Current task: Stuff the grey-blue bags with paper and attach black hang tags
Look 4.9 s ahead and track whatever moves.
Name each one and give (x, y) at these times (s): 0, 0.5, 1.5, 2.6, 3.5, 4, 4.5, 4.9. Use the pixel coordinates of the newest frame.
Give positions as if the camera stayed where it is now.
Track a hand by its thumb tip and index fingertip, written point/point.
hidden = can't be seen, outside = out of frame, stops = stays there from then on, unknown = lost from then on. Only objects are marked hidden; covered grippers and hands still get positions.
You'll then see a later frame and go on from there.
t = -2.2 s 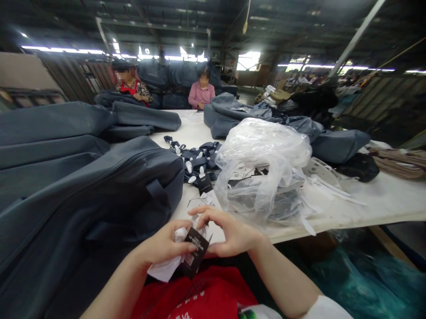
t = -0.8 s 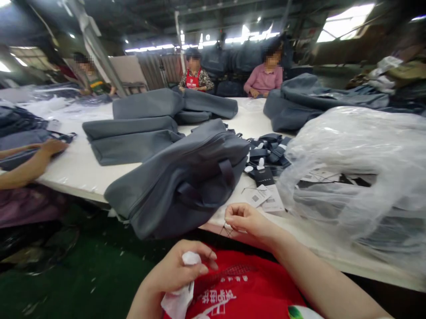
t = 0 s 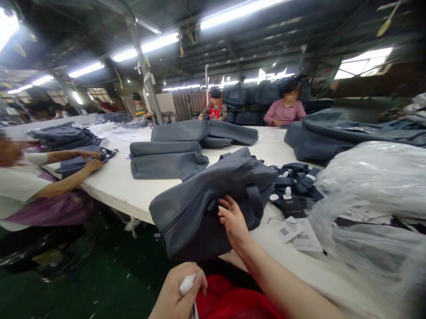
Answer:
black and white hang tag set: (187, 303) (213, 273) (211, 259) (217, 268) (220, 236) (218, 232) (212, 236) (216, 235)
crumpled white paper: (189, 288) (198, 252) (198, 245) (201, 253) (201, 221) stops
left hand: (202, 271)/(203, 294) (204, 226)/(207, 231) (205, 217)/(208, 219) (210, 221)/(211, 216) (202, 207)/(203, 213) (203, 202)/(202, 203) (202, 204)/(202, 208) (204, 206)/(205, 211)
right hand: (219, 206)/(224, 200) (213, 242)/(210, 249) (221, 217)/(216, 226) (222, 216)/(220, 216) (230, 246)/(225, 233) (275, 274)/(231, 243) (256, 308)/(231, 252) outside/(219, 266)

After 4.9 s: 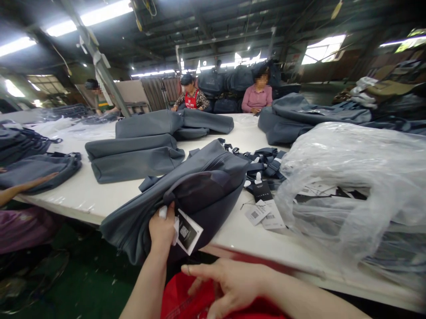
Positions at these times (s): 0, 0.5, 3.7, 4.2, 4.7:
grey-blue zippered bag with handles: (178, 195) (184, 198) (176, 218) (92, 94) (92, 94)
black and white hang tag set: (187, 233) (194, 244) (173, 266) outside hidden
crumpled white paper: (169, 222) (169, 247) hidden hidden (190, 261)
left hand: (172, 205)/(175, 210) (177, 220)/(179, 227) unknown
right hand: outside/(184, 268) (205, 213)/(192, 221) (220, 238)/(221, 226) (80, 192)/(81, 182) (195, 274)/(192, 264)

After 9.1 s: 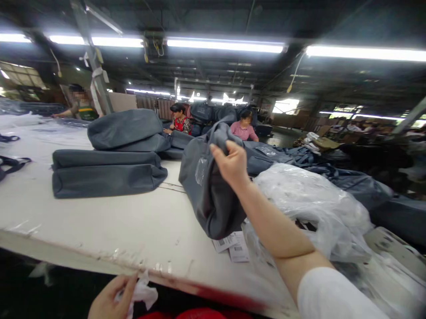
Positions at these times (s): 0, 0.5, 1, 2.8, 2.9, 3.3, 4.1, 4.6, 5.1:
crumpled white paper: (142, 292) (160, 245) (133, 236) hidden (139, 273) (142, 273) (145, 262) (139, 253) (157, 246)
grey-blue zippered bag with handles: (213, 182) (179, 206) (169, 218) (185, 229) (185, 229) (182, 233) (195, 220) (192, 221) (186, 239)
left hand: (137, 275)/(134, 286) (164, 222)/(162, 224) (149, 204)/(157, 200) unknown
right hand: (214, 147)/(219, 155) (167, 246)/(167, 244) (185, 216)/(167, 212) (216, 193)/(215, 191) (217, 196)/(218, 193) (199, 203)/(202, 209) (150, 292)/(155, 292) (147, 264)/(156, 247) (199, 196)/(196, 212)

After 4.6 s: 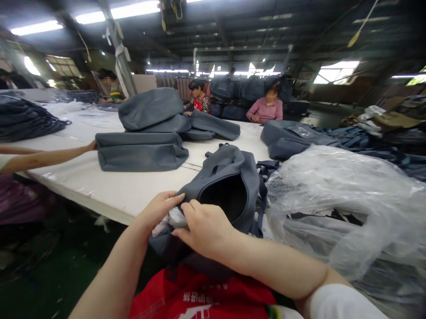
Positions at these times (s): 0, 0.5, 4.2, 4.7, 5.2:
crumpled white paper: (170, 222) (186, 217) (122, 255) (141, 309) (148, 307)
grey-blue zippered bag with handles: (216, 199) (211, 215) (187, 213) (191, 206) (190, 206)
left hand: (187, 198)/(185, 204) (185, 209)/(185, 212) (137, 225)/(142, 225) (160, 302)/(157, 292) (158, 283)/(160, 306)
right hand: (178, 231)/(184, 219) (227, 175)/(223, 190) (180, 249)/(178, 247) (177, 236)/(170, 241) unknown

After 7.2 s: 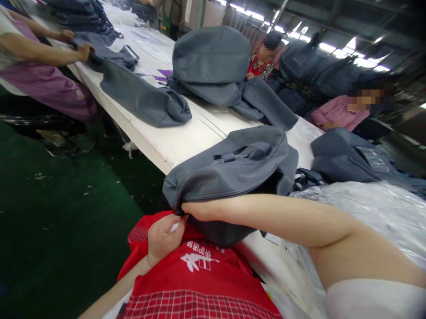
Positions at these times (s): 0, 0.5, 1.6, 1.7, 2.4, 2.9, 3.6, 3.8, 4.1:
crumpled white paper: (175, 227) (184, 185) (187, 148) (190, 151) (272, 172) (267, 166) (251, 132) (245, 130) hidden
grey-blue zippered bag with handles: (230, 177) (243, 174) (231, 182) (231, 184) (247, 201) (243, 207) (239, 180) (233, 172) (246, 185)
left hand: (183, 218)/(183, 223) (205, 192)/(194, 168) (203, 148)/(195, 150) (206, 151)/(198, 152) (300, 188)/(268, 164) (304, 162)/(289, 164) (269, 125)/(271, 128) (268, 120)/(267, 127) unknown
right hand: (188, 211)/(190, 216) (205, 211)/(204, 213) (279, 160)/(281, 155) (276, 162)/(276, 159) (293, 175)/(288, 175) (304, 172)/(297, 173) (194, 247)/(193, 244) (230, 237)/(231, 242) (258, 231)/(271, 201)

